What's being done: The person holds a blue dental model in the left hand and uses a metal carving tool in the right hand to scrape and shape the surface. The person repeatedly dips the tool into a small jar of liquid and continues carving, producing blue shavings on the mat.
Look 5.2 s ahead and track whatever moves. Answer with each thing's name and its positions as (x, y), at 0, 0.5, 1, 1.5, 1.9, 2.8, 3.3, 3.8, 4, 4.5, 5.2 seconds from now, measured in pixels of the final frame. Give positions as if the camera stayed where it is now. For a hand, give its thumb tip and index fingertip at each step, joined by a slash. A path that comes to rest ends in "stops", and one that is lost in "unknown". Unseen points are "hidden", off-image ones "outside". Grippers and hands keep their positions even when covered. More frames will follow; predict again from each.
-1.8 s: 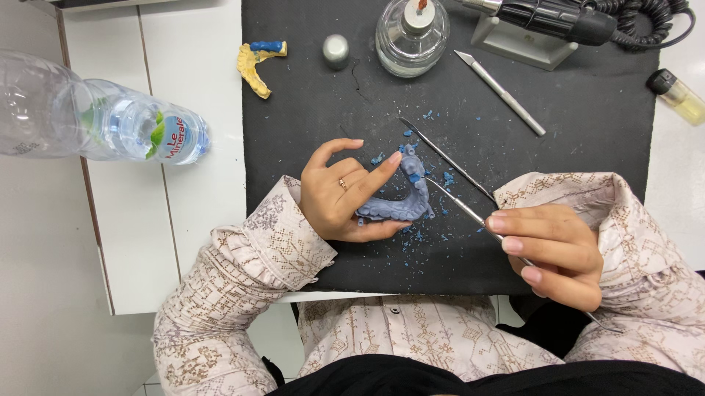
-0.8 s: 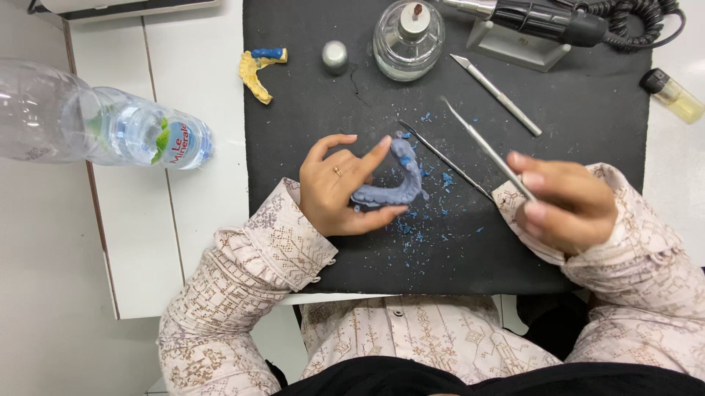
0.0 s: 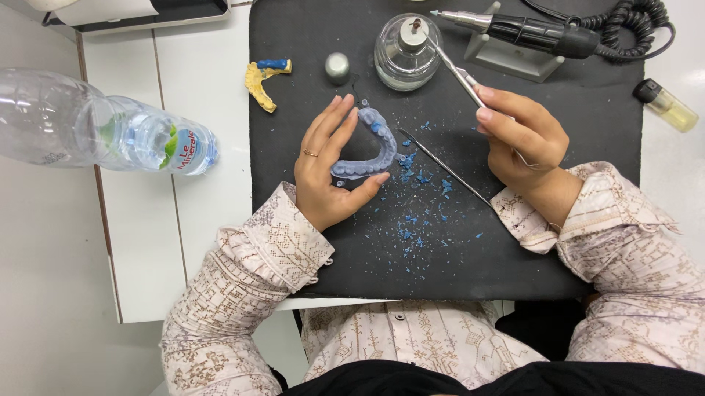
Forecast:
blue dental arch model: (384, 157) (392, 164) (394, 165) (393, 166) (382, 161) (384, 162) (394, 170) (410, 202) stops
metal carving tool with curved tip: (474, 96) (473, 94) (474, 94) (476, 94) (495, 170) (476, 200) (513, 186) (545, 172) (541, 172) stops
left hand: (383, 173)/(355, 113) (391, 177)/(365, 121) (392, 181)/(367, 122) (392, 179)/(364, 122) (383, 175)/(352, 118) (386, 177)/(355, 120) (392, 185)/(366, 125) (405, 219)/(396, 162) stops
right hand: (477, 116)/(482, 113) (475, 113)/(480, 108) (477, 112)/(481, 108) (478, 109)/(483, 106) (498, 172)/(504, 166) (468, 215)/(476, 195) (536, 198)/(535, 176) (594, 175)/(579, 158) (583, 175)/(572, 157) (575, 174)/(566, 156) (574, 173)/(567, 156)

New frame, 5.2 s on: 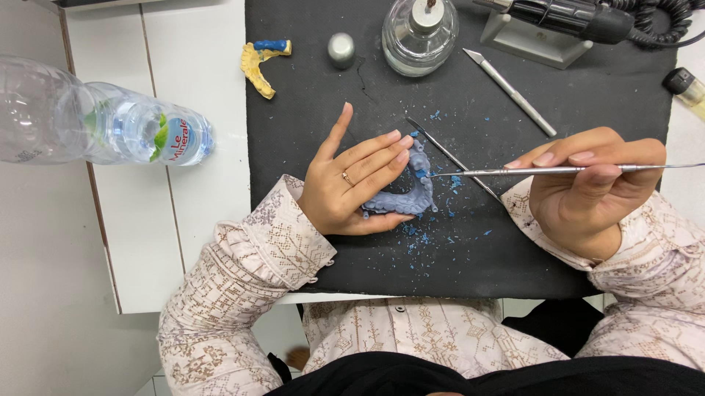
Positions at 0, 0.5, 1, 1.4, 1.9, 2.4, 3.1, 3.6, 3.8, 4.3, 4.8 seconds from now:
blue dental arch model: (420, 199) (409, 186) (407, 184) (405, 181) (402, 181) (389, 162) (383, 155) (376, 147) (377, 150) (380, 152) (383, 154)
metal carving tool with curved tip: (563, 169) (536, 128) (546, 106) (539, 29) (535, 55) (534, 50) (549, 66) (522, 129) (516, 124) (507, 121) (514, 124)
left hand: (413, 218)/(408, 159) (400, 205)/(393, 143) (400, 198)/(388, 138) (400, 196)/(381, 133) (395, 200)/(375, 138) (382, 182)/(337, 152) (376, 171)/(330, 145) (369, 163)/(323, 140) (371, 165)/(325, 141) (375, 166)/(327, 143) (377, 169)/(331, 142)
right hand: (608, 177)/(598, 154) (590, 113)/(566, 118) (604, 97)/(585, 95) (566, 53)/(564, 31) (553, 71)/(556, 55) (551, 64)/(551, 48) (565, 77)/(566, 56) (527, 129)/(522, 115) (524, 125)/(521, 112) (512, 124)/(512, 111) (525, 128)/(523, 112)

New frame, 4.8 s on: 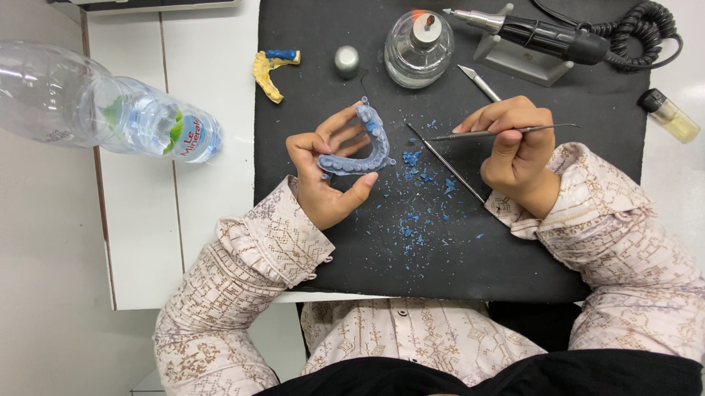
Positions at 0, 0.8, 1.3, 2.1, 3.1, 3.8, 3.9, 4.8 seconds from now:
blue dental arch model: (377, 160) (405, 206) (405, 210) (404, 212) (376, 154) (369, 177) (370, 176) (391, 177)
metal carving tool with curved tip: (495, 132) (514, 235) (499, 245) (492, 246) (494, 295) (626, 129) (638, 51) (490, 104)
left hand: (372, 174)/(329, 147) (397, 225)/(359, 185) (397, 231)/(359, 189) (397, 232)/(358, 191) (374, 167)/(337, 145) (370, 186)/(332, 166) (369, 187)/(331, 167) (385, 204)/(352, 168)
right hand: (504, 135)/(502, 123) (555, 263)/(543, 241) (484, 225)/(524, 249) (479, 235)/(514, 251) (491, 320)/(493, 312) (642, 159)/(666, 140) (658, 91)/(678, 59) (491, 121)/(495, 117)

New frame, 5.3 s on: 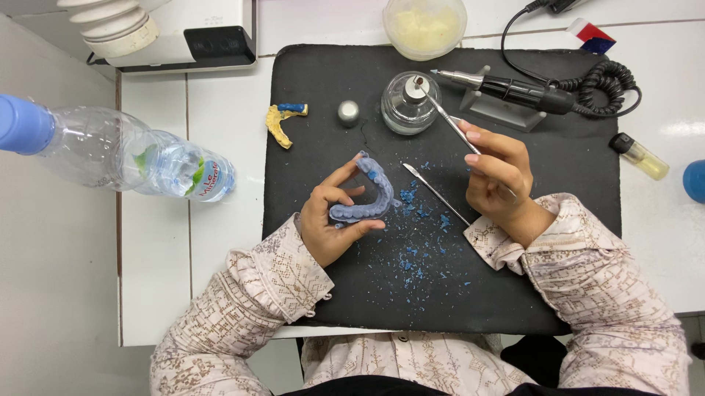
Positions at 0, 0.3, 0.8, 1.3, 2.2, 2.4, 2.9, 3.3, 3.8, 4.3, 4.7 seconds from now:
blue dental arch model: (382, 202) (380, 200) (382, 203) (384, 205) (397, 210) (408, 223) (411, 229) stops
metal carving tool with curved tip: (466, 141) (502, 143) (489, 154) (475, 209) (534, 189) (540, 172) (519, 172) (511, 172) stops
left hand: (379, 226)/(347, 196) (378, 220)/(346, 191) (380, 223)/(348, 193) (382, 225)/(350, 195) (392, 233)/(359, 201) (402, 247)/(369, 214) (404, 250)/(371, 219) stops
right hand: (472, 160)/(476, 154) (520, 137)/(516, 131) (501, 140)/(494, 135) (470, 200)/(472, 194) (571, 192)/(569, 175) (577, 163)/(566, 153) (546, 161)/(537, 160) (537, 159)/(530, 158) stops

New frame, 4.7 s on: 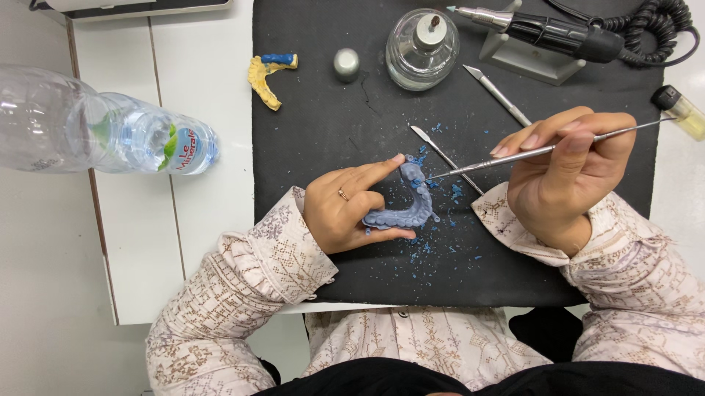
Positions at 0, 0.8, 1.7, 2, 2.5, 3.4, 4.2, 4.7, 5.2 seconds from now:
blue dental arch model: (420, 213) (408, 189) (382, 157) (381, 158) (384, 152) (385, 151) (383, 149) (393, 158) (417, 192)
metal carving tool with curved tip: (548, 148) (564, 109) (504, 79) (497, 68) (497, 74) (537, 136) (498, 189) (518, 186) (551, 145)
left hand: (409, 237)/(371, 207) (402, 215)/(364, 183) (378, 177)/(345, 151) (379, 175)/(346, 151) (383, 170)/(352, 158) (383, 170)/(354, 158) (383, 169)/(353, 153) (390, 177)/(360, 158) (409, 207)/(382, 190)
right hand: (581, 137)/(572, 134) (601, 114)/(598, 103) (518, 99)/(520, 92) (508, 88)/(510, 78) (500, 90)/(504, 85) (560, 136)/(565, 120) (490, 180)/(492, 170) (535, 188)/(538, 171) (596, 133)/(587, 125)

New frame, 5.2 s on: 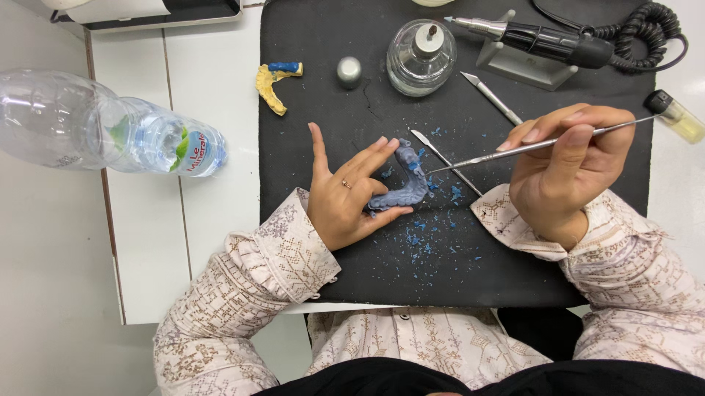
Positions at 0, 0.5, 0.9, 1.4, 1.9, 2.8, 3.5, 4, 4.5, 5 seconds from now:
blue dental arch model: (414, 192) (416, 193) (417, 194) (417, 194) (416, 194) (416, 195) (405, 191) (397, 182) (395, 179) (395, 176)
metal carving tool with curved tip: (540, 144) (530, 142) (529, 141) (532, 141) (530, 141) (559, 110) (513, 84) (505, 89) (496, 72) (511, 81)
left hand: (407, 208)/(380, 191) (409, 210)/(383, 191) (409, 211)/(383, 192) (410, 210)/(383, 193) (409, 210)/(384, 192) (409, 212)/(382, 191) (405, 221)/(366, 181) (400, 200)/(359, 172) (399, 196)/(357, 167) (397, 191)/(357, 165)
right hand: (581, 131)/(573, 125) (567, 130)/(557, 125) (564, 128)/(555, 124) (567, 129)/(558, 125) (564, 130)/(556, 123) (606, 118)/(598, 104) (521, 105)/(529, 92) (512, 108)/(517, 96) (504, 93)/(505, 80) (521, 94)/(527, 80)

